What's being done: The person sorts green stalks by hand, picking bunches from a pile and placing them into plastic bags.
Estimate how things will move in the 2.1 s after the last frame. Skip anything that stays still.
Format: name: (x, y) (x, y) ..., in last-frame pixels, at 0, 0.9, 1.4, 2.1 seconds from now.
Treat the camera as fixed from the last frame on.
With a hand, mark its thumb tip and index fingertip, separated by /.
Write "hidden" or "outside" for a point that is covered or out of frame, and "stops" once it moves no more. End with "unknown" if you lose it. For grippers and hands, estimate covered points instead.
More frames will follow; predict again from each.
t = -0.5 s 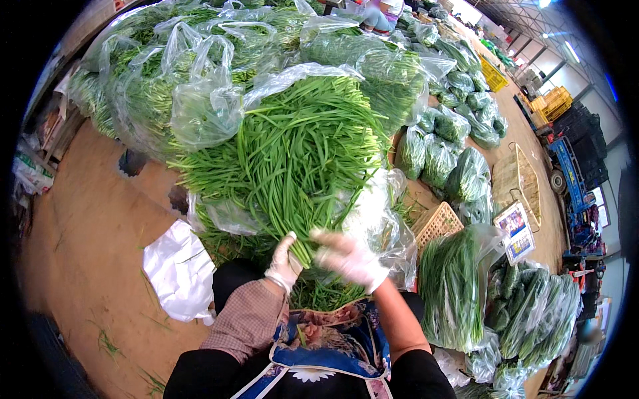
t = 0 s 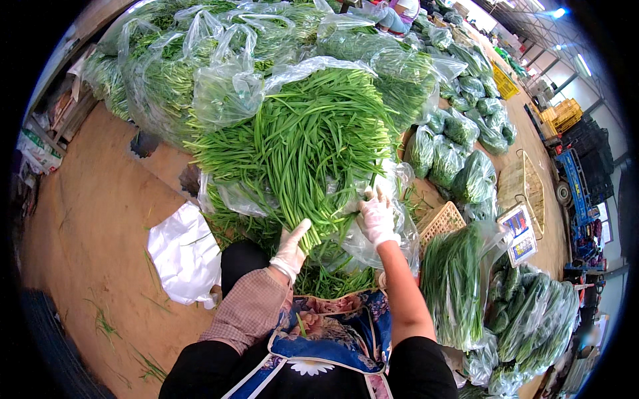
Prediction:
bunch of green stalks: (298, 182) (303, 186) (301, 184) (326, 209)
left hand: (308, 223)/(305, 212) (296, 219)/(305, 218) (286, 219)/(295, 212) (353, 288)/(356, 234)
right hand: (363, 218)/(361, 207) (375, 250)/(383, 239) (406, 171)/(406, 168) (339, 269)/(372, 223)

